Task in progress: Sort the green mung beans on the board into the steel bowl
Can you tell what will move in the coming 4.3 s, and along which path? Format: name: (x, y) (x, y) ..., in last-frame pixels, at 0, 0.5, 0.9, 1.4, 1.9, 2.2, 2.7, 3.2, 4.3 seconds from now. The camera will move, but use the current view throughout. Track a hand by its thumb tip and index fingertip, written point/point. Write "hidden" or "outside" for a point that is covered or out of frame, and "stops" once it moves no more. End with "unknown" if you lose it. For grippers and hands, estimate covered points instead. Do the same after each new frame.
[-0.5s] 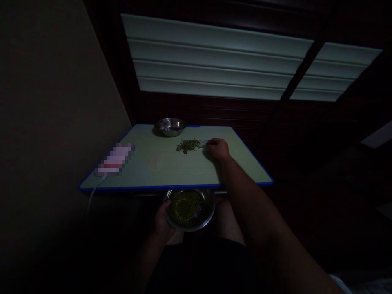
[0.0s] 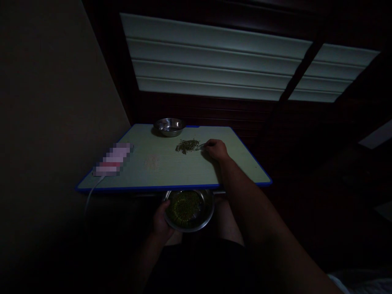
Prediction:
clear plastic scraper: (201, 147) (201, 147) (200, 148) (201, 149) (207, 150) (202, 151) (196, 155) (204, 153) (184, 175)
right hand: (206, 148)/(204, 147) (206, 147)/(203, 147) (206, 147)/(203, 147) (206, 147)/(203, 147) (214, 148)/(211, 148) (208, 150)/(206, 151) (201, 155)/(200, 155) (209, 153)/(209, 154) (188, 175)/(189, 175)

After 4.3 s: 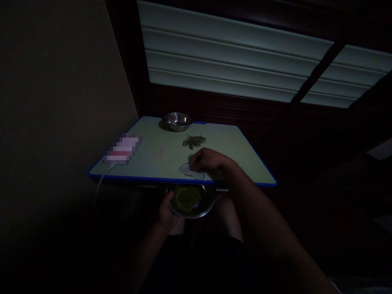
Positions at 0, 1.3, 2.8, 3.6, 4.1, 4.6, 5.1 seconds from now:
clear plastic scraper: (190, 170) (206, 141) (201, 146) (203, 146) (201, 148) (199, 148) (194, 151)
right hand: (194, 170)/(195, 170) (212, 144)/(209, 141) (206, 147)/(205, 147) (209, 147)/(208, 148) (208, 148)/(207, 150) (205, 149)/(204, 150) (201, 153)/(200, 153)

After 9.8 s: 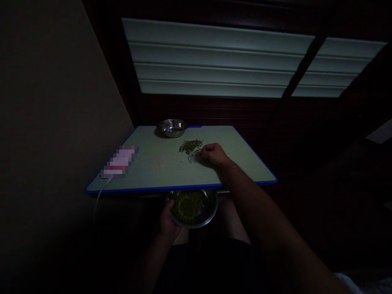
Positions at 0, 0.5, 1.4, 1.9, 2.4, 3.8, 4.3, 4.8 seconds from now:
clear plastic scraper: (195, 155) (203, 151) (203, 152) (202, 152) (200, 153) (198, 152) (197, 154) (192, 158)
right hand: (201, 153)/(201, 155) (209, 149)/(207, 150) (210, 149)/(207, 151) (210, 150)/(208, 152) (208, 152)/(207, 153) (204, 152)/(204, 154) (202, 153)/(201, 155) (196, 157)/(197, 158)

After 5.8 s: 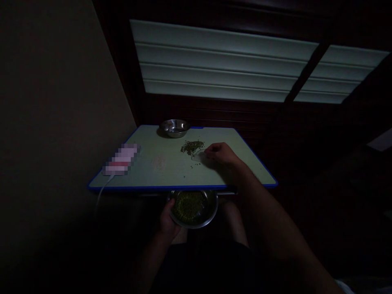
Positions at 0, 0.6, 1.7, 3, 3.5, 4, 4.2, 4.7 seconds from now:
clear plastic scraper: (200, 155) (188, 167) (198, 152) stops
right hand: (204, 155)/(206, 155) (194, 168)/(195, 168) (202, 152)/(204, 151) (204, 149)/(204, 150) (207, 151)/(206, 152) (206, 151)/(205, 153) stops

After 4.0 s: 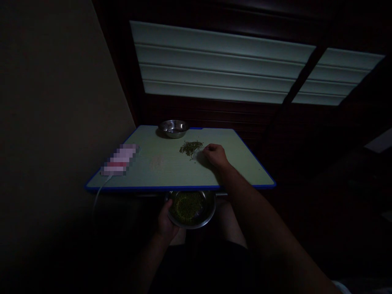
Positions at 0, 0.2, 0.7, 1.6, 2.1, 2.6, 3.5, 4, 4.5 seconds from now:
clear plastic scraper: (197, 154) (199, 153) (196, 154) (195, 153) (194, 156) (192, 157) (184, 171) (181, 177) (204, 151)
right hand: (205, 152)/(203, 153) (205, 150)/(204, 152) (202, 152)/(202, 153) (201, 152)/(200, 153) (199, 153)/(199, 154) (197, 156)/(198, 157) (190, 174)/(194, 174) (190, 178)/(193, 178) (209, 147)/(208, 148)

